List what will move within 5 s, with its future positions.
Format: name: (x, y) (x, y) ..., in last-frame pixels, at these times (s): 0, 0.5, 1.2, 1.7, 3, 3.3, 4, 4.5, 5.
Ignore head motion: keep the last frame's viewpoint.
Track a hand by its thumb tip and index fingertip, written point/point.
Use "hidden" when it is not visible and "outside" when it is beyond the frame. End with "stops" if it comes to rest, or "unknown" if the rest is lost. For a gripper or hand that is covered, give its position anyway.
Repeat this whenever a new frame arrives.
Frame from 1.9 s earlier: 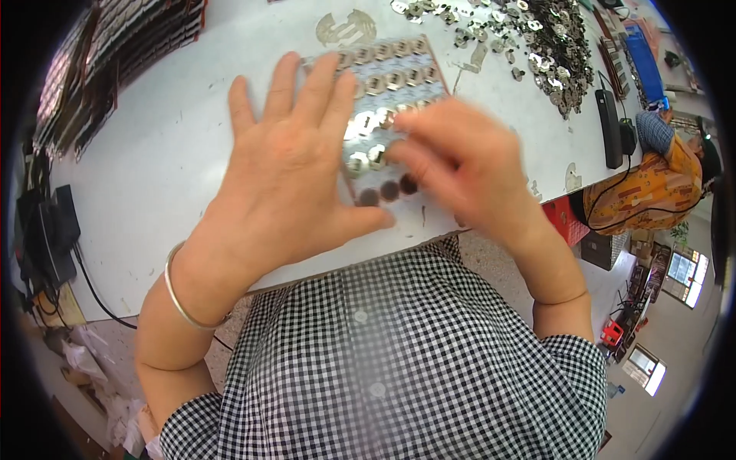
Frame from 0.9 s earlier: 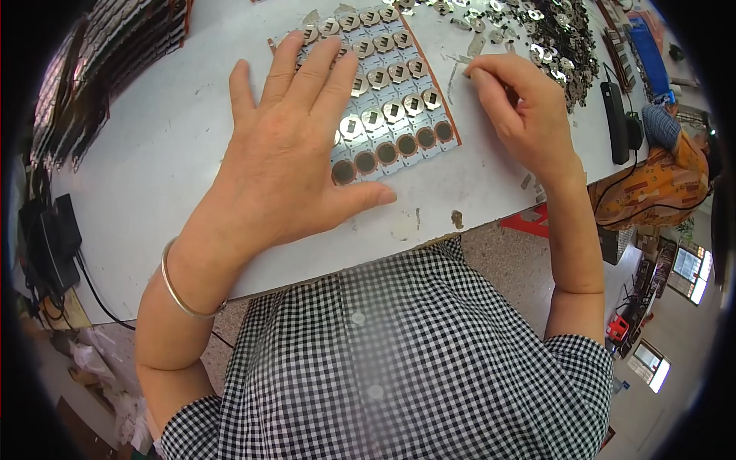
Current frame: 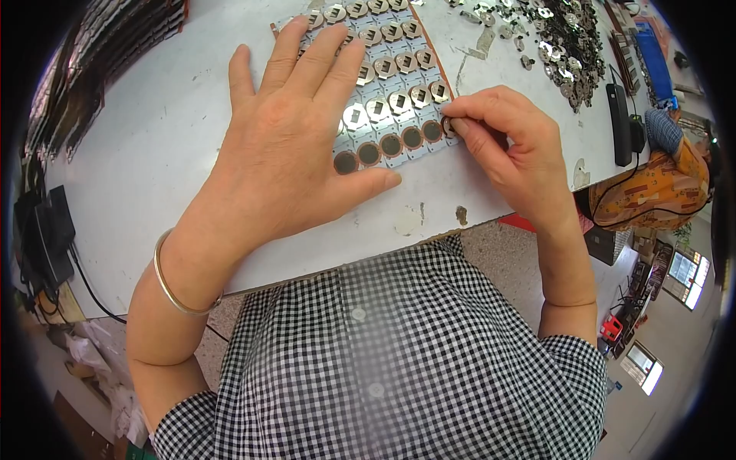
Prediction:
small metal battery clip: hidden hidden (482, 15) (472, 41) (424, 135) (421, 138) stops
small metal battery clip: hidden hidden hidden hidden hidden hidden (482, 16) (472, 78) (404, 146)
right hand: (461, 124)/(448, 106) (450, 140)/(454, 113) (486, 20)/(480, 6) (476, 50)/(474, 39) (434, 146)/(427, 117) (432, 149)/(426, 122) (493, 24)/(493, 13) (481, 70)/(463, 60) (417, 147)/(407, 128)

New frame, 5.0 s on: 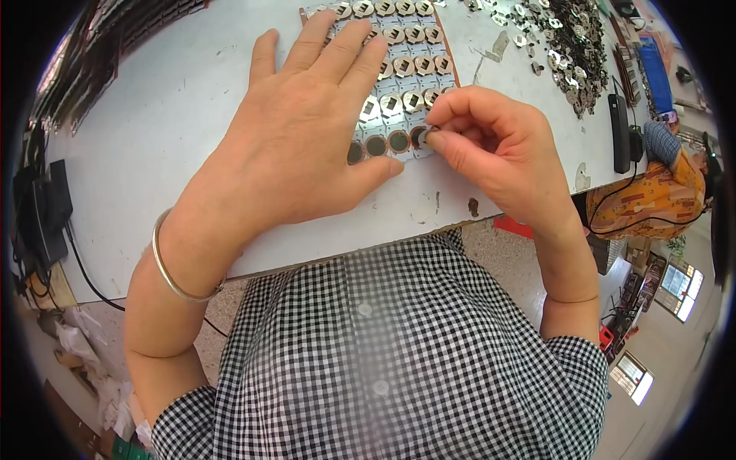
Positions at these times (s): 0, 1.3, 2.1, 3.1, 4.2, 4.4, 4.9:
small metal battery clip: hidden hidden (500, 81) (421, 145) (400, 141) (398, 142) (408, 141)
left hand: (376, 159)/(383, 40) (365, 154)/(370, 43) (355, 157)/(369, 42) (356, 172)/(386, 45) (366, 166)/(375, 41) (370, 169)/(367, 41) (371, 172)/(371, 45)
right hand: (436, 139)/(427, 120) (446, 95)/(442, 64) (513, 75)/(506, 73) (441, 140)/(427, 120) (405, 155)/(400, 125) (400, 157)/(400, 129) (457, 21)/(453, 13)

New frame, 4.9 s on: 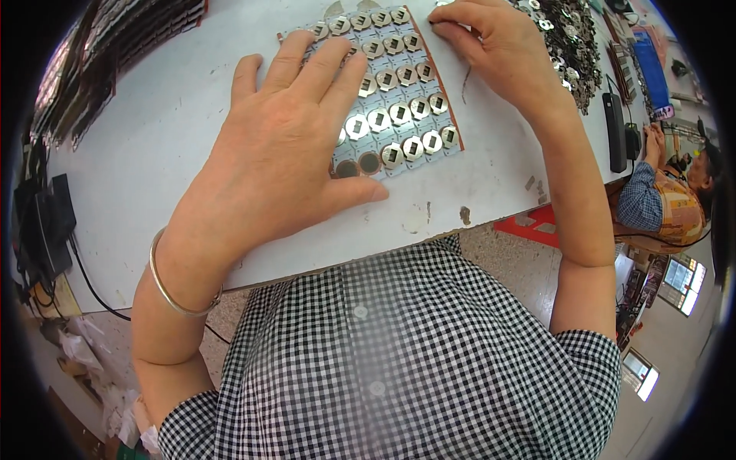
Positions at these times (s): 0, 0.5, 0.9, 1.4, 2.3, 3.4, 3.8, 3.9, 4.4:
small metal battery clip: (436, 22) (373, 161) (368, 167) (373, 159) stops
small metal battery clip: hidden hidden hidden hidden (462, 34) (500, 81) (368, 161) (357, 166) (354, 170)
left hand: (362, 184)/(355, 59) (368, 196)/(371, 56) (373, 190)/(351, 58) (367, 180)/(364, 54) (373, 210)/(349, 59) (333, 190)/(352, 63) (319, 162)/(356, 64) (335, 159)/(345, 70) (324, 137)/(344, 77)
right hand: (443, 28)/(438, 20) (394, 158)/(378, 146) (388, 162)/(374, 146) (386, 170)/(376, 140) (486, 37)/(475, 23) (504, 84)/(499, 65) (381, 153)/(374, 137) (370, 162)/(362, 150) (372, 163)/(369, 152)

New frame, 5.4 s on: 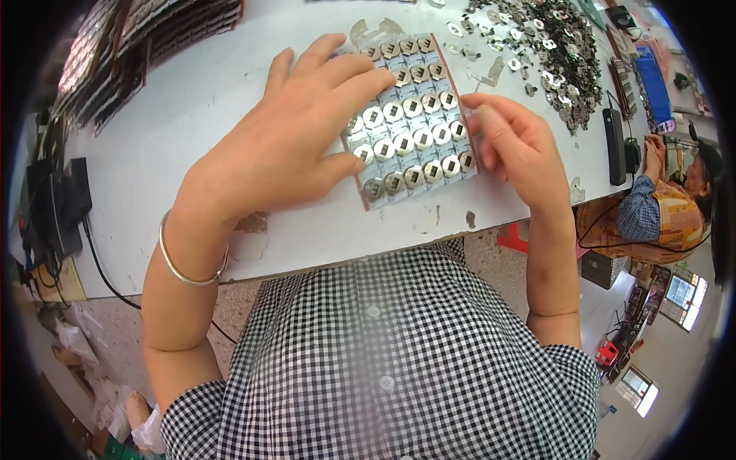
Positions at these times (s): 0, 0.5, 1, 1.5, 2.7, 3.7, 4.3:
circuit board panel with metal clips: (403, 115) (440, 106) (399, 97) (372, 68) outside outside outside
left hand: (339, 149)/(392, 77) (343, 135)/(380, 10) (338, 106)/outside (297, 73)/outside outside (311, 13)/(292, 8) outside/(327, 12)
right hand: (481, 111)/(470, 94) (479, 201)/(475, 131) (410, 239)/(419, 147) (373, 221)/(387, 146) outside outside outside

